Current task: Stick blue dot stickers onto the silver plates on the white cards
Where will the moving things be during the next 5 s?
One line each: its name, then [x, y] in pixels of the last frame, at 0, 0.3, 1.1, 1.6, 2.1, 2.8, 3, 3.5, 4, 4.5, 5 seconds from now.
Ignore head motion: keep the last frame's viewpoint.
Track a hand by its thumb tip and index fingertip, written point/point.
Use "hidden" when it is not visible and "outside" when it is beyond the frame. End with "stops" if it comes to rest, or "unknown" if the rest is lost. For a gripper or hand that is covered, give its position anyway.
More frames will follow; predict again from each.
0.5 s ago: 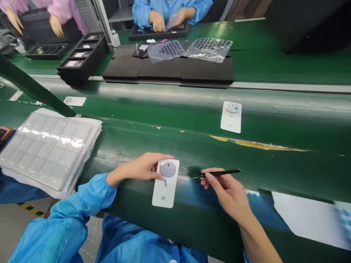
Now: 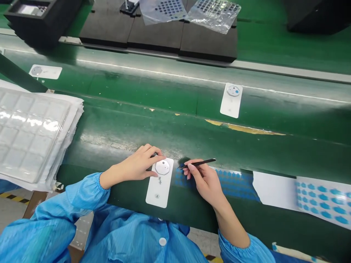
black tweezers: [197, 163] [199, 163] [186, 157] [188, 157] [188, 157] [192, 159] [206, 161] [175, 149] [174, 154] [172, 157] [165, 162]
white card with silver plate: [160, 182] [159, 181] [159, 178] [160, 178] [160, 177] [162, 180] [162, 174] [158, 167] [155, 165] [154, 164] [144, 154]
blue dot sticker: hidden [175, 169] [164, 165] [165, 165] [165, 164] [166, 167] [164, 164] [162, 159] [160, 153] hidden hidden
left hand: [156, 176]/[164, 161] [156, 176]/[165, 161] [158, 175]/[165, 161] [158, 174]/[166, 160] [159, 174]/[166, 160] [159, 179]/[164, 158] [164, 173]/[165, 158] [166, 163]/[159, 149] [163, 152]/[155, 145] [162, 152]/[159, 149] [150, 139]/[149, 136]
right hand: [189, 164]/[185, 165] [189, 163]/[184, 165] [176, 158]/[174, 162] [177, 158]/[175, 161] [176, 158]/[175, 161] [181, 159]/[179, 162] [192, 159]/[188, 161] [162, 155]/[166, 159] [161, 160]/[161, 155] [160, 161]/[159, 157] [154, 166]/[156, 167]

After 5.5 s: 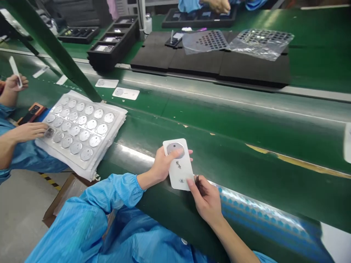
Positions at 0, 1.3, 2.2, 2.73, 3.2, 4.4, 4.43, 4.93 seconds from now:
black tweezers: [197, 181] [282, 186] [237, 189] [218, 177] [218, 177] [227, 174] [221, 172] [217, 174]
white card with silver plate: [179, 164] [265, 123] stops
white card with silver plate: [126, 94] hidden [186, 198] [186, 198] [186, 198] [198, 187] stops
blue dot sticker: hidden hidden [208, 193] [196, 186] [195, 186] [201, 175] [201, 171] hidden
right hand: [188, 180]/[193, 192] [266, 178]/[250, 176] [223, 185]/[216, 189] [206, 176]/[203, 182] [205, 176]/[202, 182] [216, 175]/[209, 173] [212, 175]/[206, 174] [201, 170]/[207, 182]

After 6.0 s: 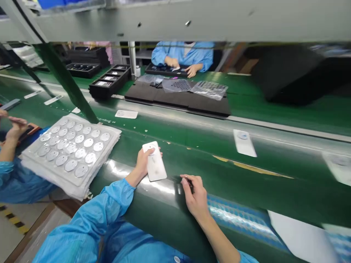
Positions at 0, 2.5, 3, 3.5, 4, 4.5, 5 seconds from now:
black tweezers: [190, 183] [226, 135] [217, 150] [227, 158] [222, 189] [212, 193] [208, 200]
white card with silver plate: [155, 161] [235, 132] stops
white card with silver plate: [127, 114] [127, 114] [135, 133] [146, 159] [161, 193] [172, 203] [173, 204]
left hand: [155, 149]/[154, 147] [148, 126]/[140, 122] unknown
right hand: [183, 180]/[179, 177] [220, 134]/[220, 136] [218, 149]/[217, 145] [221, 152]/[214, 151] [212, 183]/[203, 184] [205, 191]/[201, 197] [202, 200]/[197, 203]

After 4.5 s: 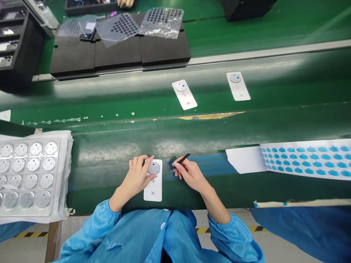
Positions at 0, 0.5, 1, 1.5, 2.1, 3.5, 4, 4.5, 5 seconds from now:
black tweezers: [181, 161] [180, 167] [181, 167] [167, 154] [167, 154] [167, 165] [167, 169] [163, 173] [155, 178]
white card with silver plate: [153, 180] [154, 180] [154, 180] [154, 181] [153, 180] [160, 185] [155, 184] [149, 179] [137, 177]
blue dot sticker: hidden hidden [168, 177] [156, 168] [156, 168] hidden [155, 169] [147, 158] [139, 148]
left hand: [154, 175]/[154, 157] [155, 175]/[154, 159] [154, 177]/[154, 163] [155, 178]/[154, 162] [155, 178]/[155, 162] [160, 179]/[155, 165] [156, 171]/[149, 163] [149, 166]/[142, 164] [136, 165]/[126, 160]
right hand: [175, 163]/[174, 167] [174, 170]/[172, 173] [175, 167]/[173, 171] [160, 155]/[161, 160] [159, 156]/[160, 161] [157, 170]/[163, 176] [158, 175]/[157, 174] [153, 177]/[151, 172] [145, 180]/[142, 177]

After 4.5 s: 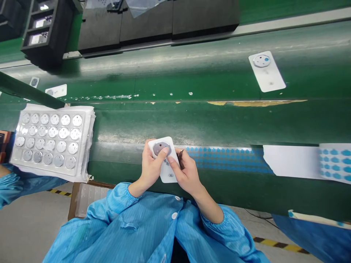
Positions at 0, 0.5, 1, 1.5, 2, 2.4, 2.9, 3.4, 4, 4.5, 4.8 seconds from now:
black tweezers: [180, 156] [170, 160] [177, 142] [218, 94] [223, 116] [229, 116] [212, 139] [206, 140] [191, 139] stops
white card with silver plate: [165, 159] [153, 156] [155, 131] [212, 66] stops
white card with silver plate: [56, 91] [56, 91] [56, 91] [56, 91] [56, 91] [83, 81] [146, 99] [170, 162] stops
blue dot sticker: [166, 138] [159, 127] [153, 116] [216, 55] stops
left hand: [167, 147]/[159, 145] [154, 143]/[143, 139] [140, 133]/[136, 125] [99, 105]/[103, 109] [96, 91]/[91, 87] [92, 87]/[72, 82] [135, 109]/[132, 91] [166, 160]/[172, 144] stops
right hand: [169, 158]/[167, 154] [160, 160]/[157, 158] [168, 136]/[173, 146] [207, 94]/[210, 98] [217, 114]/[213, 113] [220, 111]/[215, 112] [203, 139]/[198, 141] [198, 140]/[194, 144] [181, 140]/[179, 145] stops

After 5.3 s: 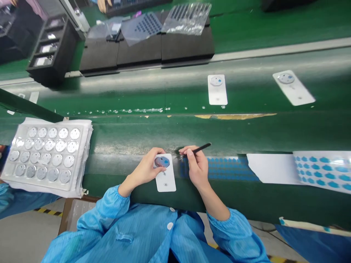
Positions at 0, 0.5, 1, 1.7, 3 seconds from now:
black tweezers: [196, 150] [163, 158] [165, 159] [168, 158] [168, 155]
white card with silver plate: [165, 172] [148, 160] [152, 170] [155, 158] [159, 155]
blue dot sticker: [166, 161] hidden hidden hidden [155, 140]
left hand: [166, 169]/[165, 156] [153, 143]/[146, 142] [152, 143]/[147, 143] [158, 140]/[154, 136] [157, 141]/[153, 136]
right hand: [187, 150]/[182, 154] [155, 158]/[152, 157] [156, 161]/[151, 156] [159, 156]/[156, 156] [159, 156]/[157, 157]

